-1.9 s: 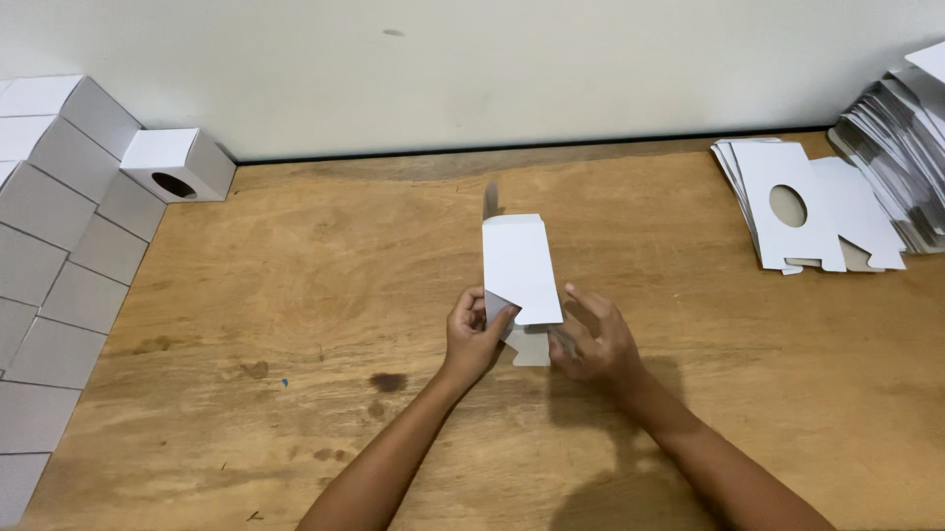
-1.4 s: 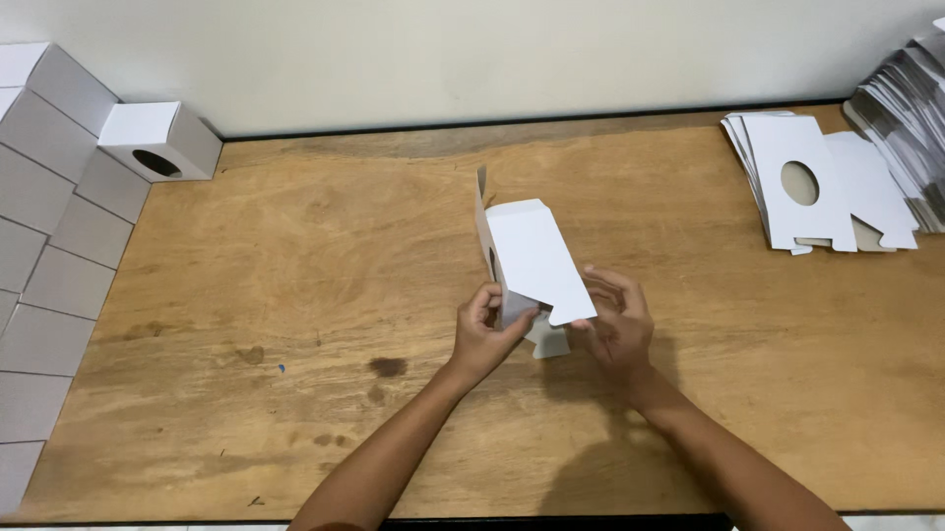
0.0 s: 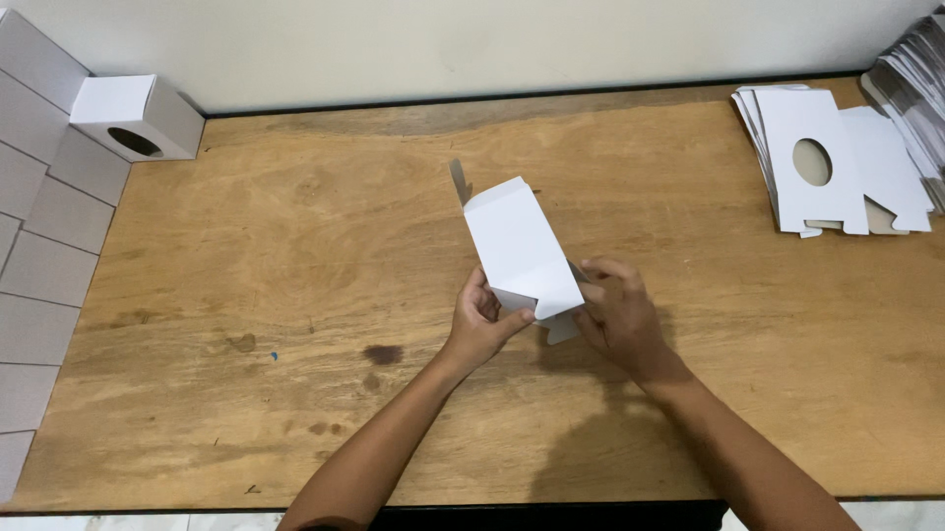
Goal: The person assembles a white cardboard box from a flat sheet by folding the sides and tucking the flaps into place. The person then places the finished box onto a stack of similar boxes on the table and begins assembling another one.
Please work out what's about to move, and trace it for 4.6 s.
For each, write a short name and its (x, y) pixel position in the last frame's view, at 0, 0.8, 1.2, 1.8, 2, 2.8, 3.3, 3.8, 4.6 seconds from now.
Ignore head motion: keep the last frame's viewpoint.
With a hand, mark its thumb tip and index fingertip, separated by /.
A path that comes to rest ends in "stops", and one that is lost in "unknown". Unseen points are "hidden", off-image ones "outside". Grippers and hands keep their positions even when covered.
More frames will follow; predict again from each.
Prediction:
left hand: (538, 316)/(511, 266) (541, 306)/(517, 275) (546, 305)/(523, 271) (538, 297)/(522, 272) (535, 297)/(519, 275) stops
right hand: (566, 302)/(575, 288) (571, 297)/(565, 283) (566, 293)/(578, 283) (558, 294)/(583, 284) (558, 294)/(584, 285) (561, 292)/(588, 289) (561, 293)/(588, 290) (562, 292)/(586, 287) (560, 301)/(577, 307)

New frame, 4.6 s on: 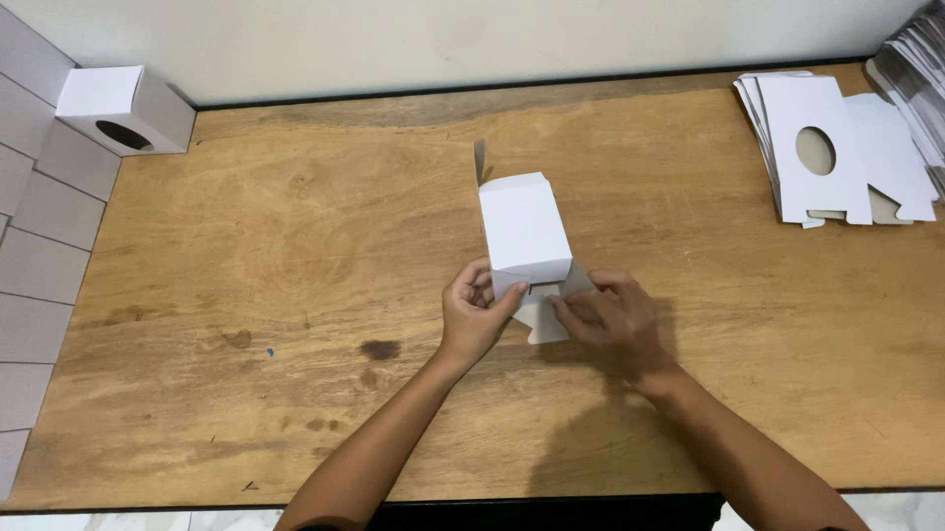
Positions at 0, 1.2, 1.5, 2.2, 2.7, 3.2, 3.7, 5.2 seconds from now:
white cardboard box: (526, 242) (508, 234) (513, 237) stops
left hand: (528, 288)/(509, 261) (518, 279)/(496, 252) (526, 288)/(506, 255) (529, 294)/(511, 264) (533, 300)/(512, 272) (528, 294)/(509, 280) (528, 295)/(510, 282) (527, 294)/(515, 274)
right hand: (558, 295)/(574, 302) (540, 326)/(540, 301) (541, 312)/(547, 282) (554, 301)/(558, 293) (544, 303)/(566, 302) (546, 300)/(571, 305) (543, 294)/(570, 299) (565, 293)/(553, 276)

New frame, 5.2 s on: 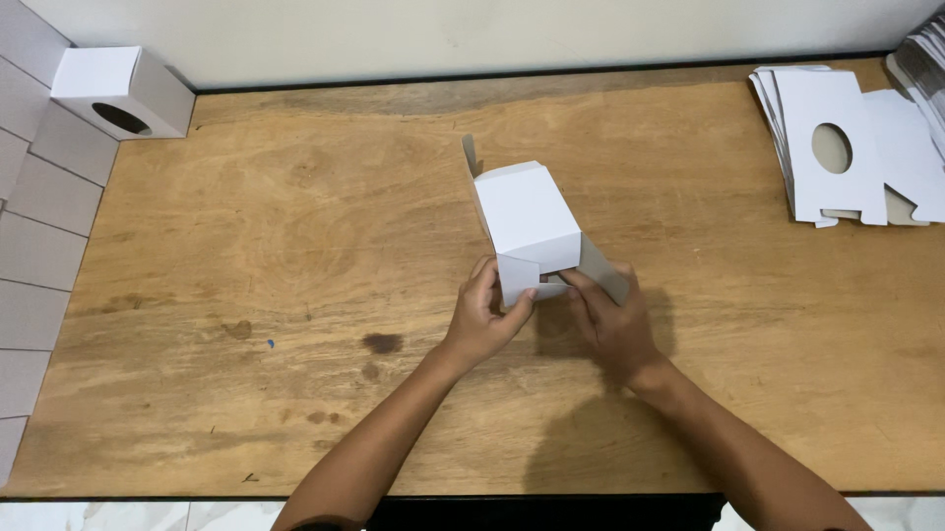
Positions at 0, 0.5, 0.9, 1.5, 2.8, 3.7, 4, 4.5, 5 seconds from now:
white cardboard box: (529, 232) (530, 232) (524, 230) (529, 229) (543, 241) (547, 242) (548, 243) (541, 238) (539, 239)
left hand: (535, 290)/(523, 269) (538, 292)/(516, 268) (534, 290)/(511, 268) (539, 288)/(524, 266) (549, 301)/(539, 272) (546, 295)/(543, 272) (551, 299)/(548, 274) (545, 293)/(541, 268) (543, 295)/(538, 269)
right hand: (574, 289)/(562, 272) (570, 286)/(566, 277) (575, 286)/(567, 289) (545, 324)/(551, 293) (545, 321)/(580, 265) (547, 309)/(583, 272) (549, 308)/(590, 274) (552, 302)/(580, 271) (553, 301)/(582, 271)

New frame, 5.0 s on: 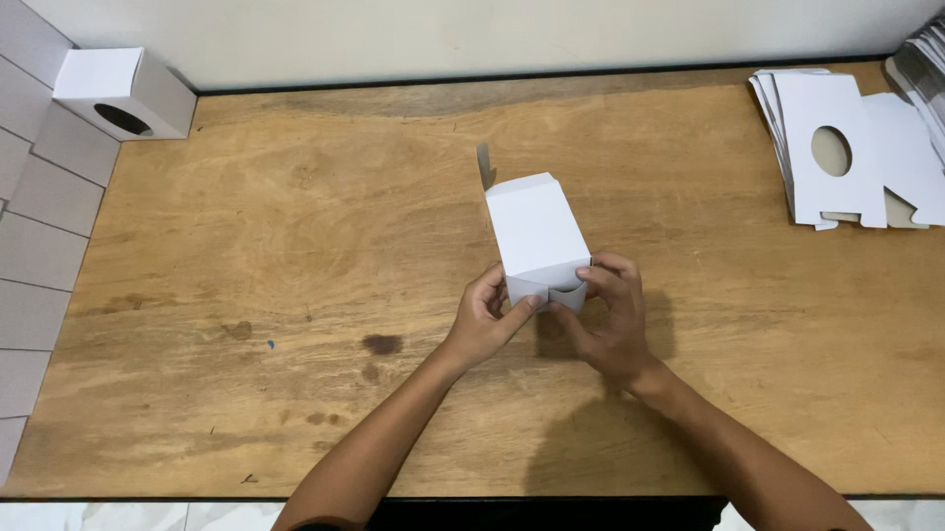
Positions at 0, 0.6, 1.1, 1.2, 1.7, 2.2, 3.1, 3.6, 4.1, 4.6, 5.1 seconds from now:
white cardboard box: (539, 242) (537, 241) (540, 241) (541, 241) (539, 240) (543, 249) (545, 251) (551, 249) (560, 249) (553, 256) (554, 261)
left hand: (543, 297)/(538, 272) (539, 294)/(537, 273) (541, 296)/(540, 275) (541, 296)/(541, 273) (538, 299)/(534, 269) (547, 312)/(542, 283) (544, 312)/(532, 289) (543, 308)/(531, 258) (535, 305)/(496, 228) (528, 297)/(505, 224) (526, 308)/(515, 240)
right hand: (553, 303)/(582, 274) (552, 303)/(580, 269) (563, 294)/(580, 271) (564, 292)/(580, 270) (564, 297)/(609, 245) (544, 312)/(598, 233) (543, 319)/(609, 233) (545, 315)/(617, 234) (557, 293)/(591, 257) (538, 330)/(561, 278) (568, 310)/(594, 253)

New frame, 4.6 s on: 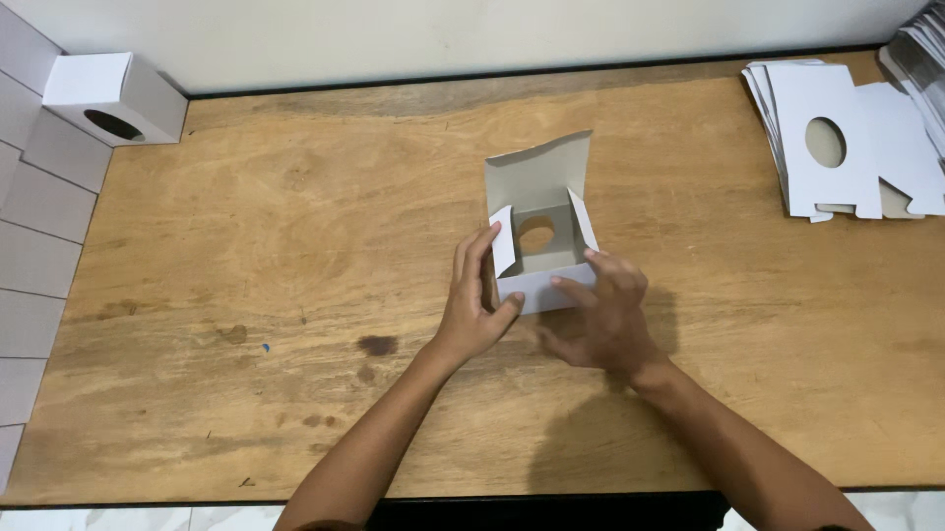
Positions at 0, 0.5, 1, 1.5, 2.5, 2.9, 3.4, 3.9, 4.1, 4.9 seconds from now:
white cardboard box: (545, 254) (546, 258) (547, 263) (549, 268) (552, 296) (553, 301) (553, 288) stops
left hand: (520, 296)/(497, 223) (519, 306)/(507, 239) (527, 298)/(509, 245) (534, 308)/(527, 276) (535, 353)/(501, 306) (527, 347)/(533, 308) (532, 332)/(534, 280) (535, 327)/(495, 282) (533, 327)/(489, 284) (532, 335)/(521, 276)
right hand: (532, 328)/(553, 276) (561, 307)/(585, 249) (559, 308)/(575, 270) (566, 308)/(568, 271) (591, 370)/(596, 332) (589, 357)/(563, 319) (570, 331)/(575, 293) (571, 328)/(621, 297) (572, 326)/(636, 299) (568, 329)/(570, 299)

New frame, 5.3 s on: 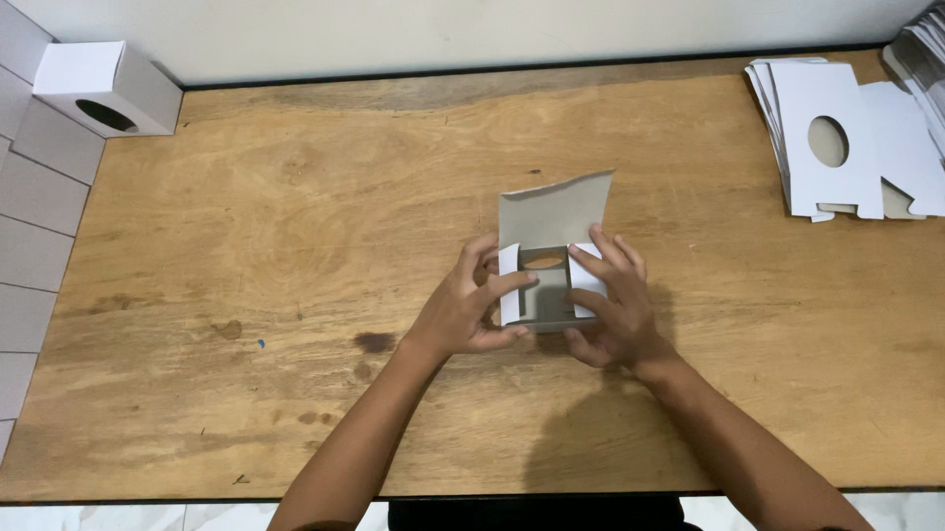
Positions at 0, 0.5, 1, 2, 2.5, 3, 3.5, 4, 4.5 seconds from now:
left hand: (535, 331)/(533, 274) (535, 331)/(543, 276) (532, 331)/(541, 277) (530, 327)/(519, 263) (520, 306)/(527, 267) (516, 308)/(543, 283) (522, 309)/(542, 284) (535, 313)/(545, 284) (535, 310)/(546, 283)
right hand: (562, 333)/(569, 304) (568, 328)/(569, 299) (585, 317)/(584, 295) (602, 328)/(606, 268) (594, 311)/(600, 269) (594, 310)/(576, 277) (601, 309)/(574, 276) (603, 309)/(575, 277) (590, 312)/(579, 272)

